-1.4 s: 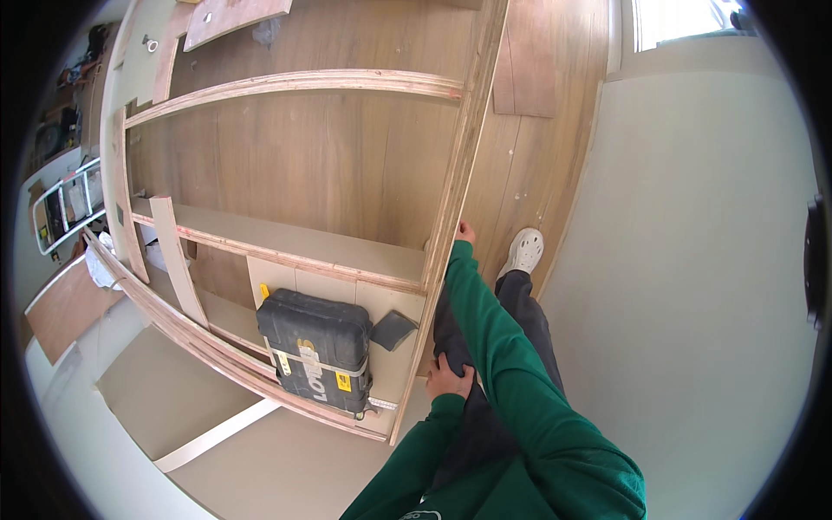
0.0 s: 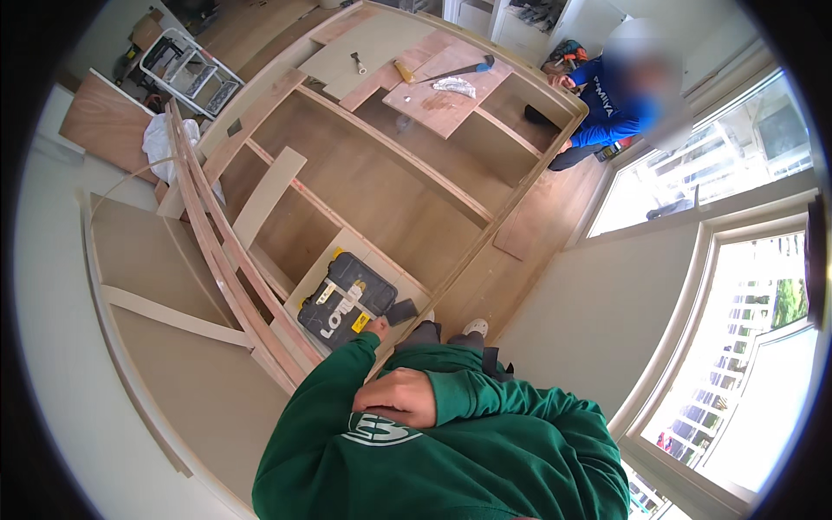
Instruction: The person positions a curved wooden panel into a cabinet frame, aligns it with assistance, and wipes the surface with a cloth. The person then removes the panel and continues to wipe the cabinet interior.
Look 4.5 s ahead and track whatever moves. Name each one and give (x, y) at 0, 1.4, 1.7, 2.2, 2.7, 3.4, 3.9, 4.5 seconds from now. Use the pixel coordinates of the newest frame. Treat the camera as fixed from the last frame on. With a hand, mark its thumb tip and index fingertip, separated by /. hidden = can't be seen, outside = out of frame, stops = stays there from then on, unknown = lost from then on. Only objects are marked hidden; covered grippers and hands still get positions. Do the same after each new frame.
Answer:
white cloth rag: (455, 86) (455, 86) (455, 86) (455, 86) (445, 83) (543, 169) (487, 257) (444, 289)
left hand: (387, 326)/(384, 326) (410, 313)/(408, 315) (434, 242)/(431, 250) (438, 178)/(432, 187) (440, 181)/(434, 192) (430, 176)/(427, 188) (414, 167)/(408, 180) (432, 160)/(419, 164)
right hand: (373, 417)/(366, 415) (505, 282)/(508, 277) (509, 206)/(509, 211) (465, 105)/(462, 94) (456, 91)/(459, 86) (549, 183)/(552, 185) (478, 263)/(477, 264) (427, 294)/(441, 288)

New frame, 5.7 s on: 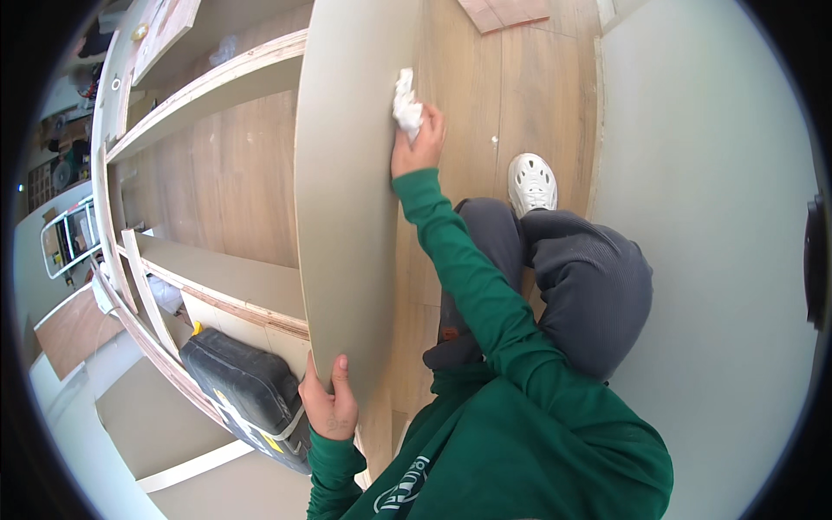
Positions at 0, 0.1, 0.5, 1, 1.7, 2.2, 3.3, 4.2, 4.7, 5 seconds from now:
white cloth rag: (407, 105) (401, 179) (408, 180) (435, 209) (380, 331) (380, 384) (383, 349) (370, 409) (377, 402) (363, 339)
left hand: (340, 359)/(334, 344) (339, 357)/(333, 342) (339, 354)/(332, 338) (347, 357)/(331, 322) (315, 433)/(309, 400) (383, 416)/(354, 403) (374, 419)/(353, 404) (372, 416)/(355, 402) (369, 422)/(357, 407) (377, 425)/(360, 408)
right hand: (404, 146)/(412, 114) (398, 170)/(404, 138) (398, 175)/(405, 147) (446, 183)/(426, 172) (399, 267)/(407, 244) (383, 371)/(384, 356) (391, 300)/(407, 278) (363, 399)/(362, 405) (368, 394)/(369, 397) (372, 303)/(378, 301)

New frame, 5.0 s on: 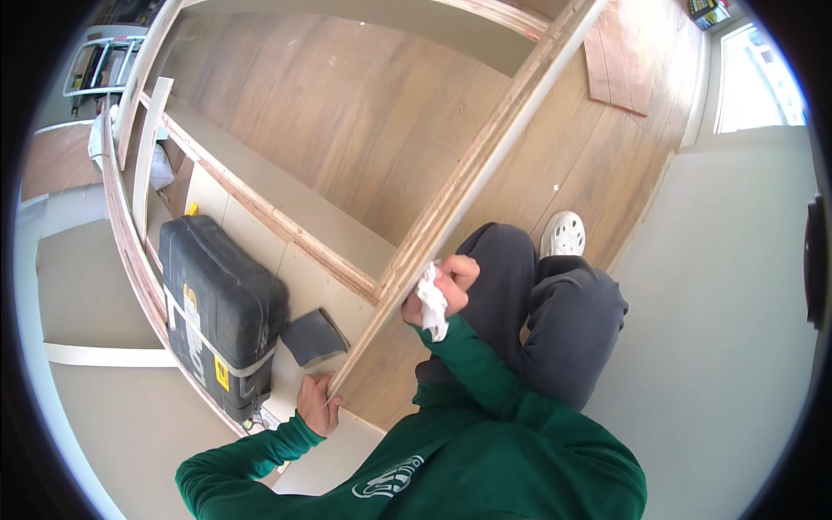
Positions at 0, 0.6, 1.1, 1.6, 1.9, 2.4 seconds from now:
white cloth rag: (432, 302) (531, 264) (624, 136) (593, 108) (635, 53) (684, 22)
left hand: (341, 397)/(331, 374) (352, 411)/(339, 389) (354, 419)/(339, 395) (290, 418)/(266, 393) (235, 384)/(238, 384) outside
right hand: (413, 273)/(428, 273) (491, 217)/(513, 223) (580, 99)/(601, 112) (561, 85)/(574, 84) (616, 41)/(607, 34) (637, 17)/(641, 20)

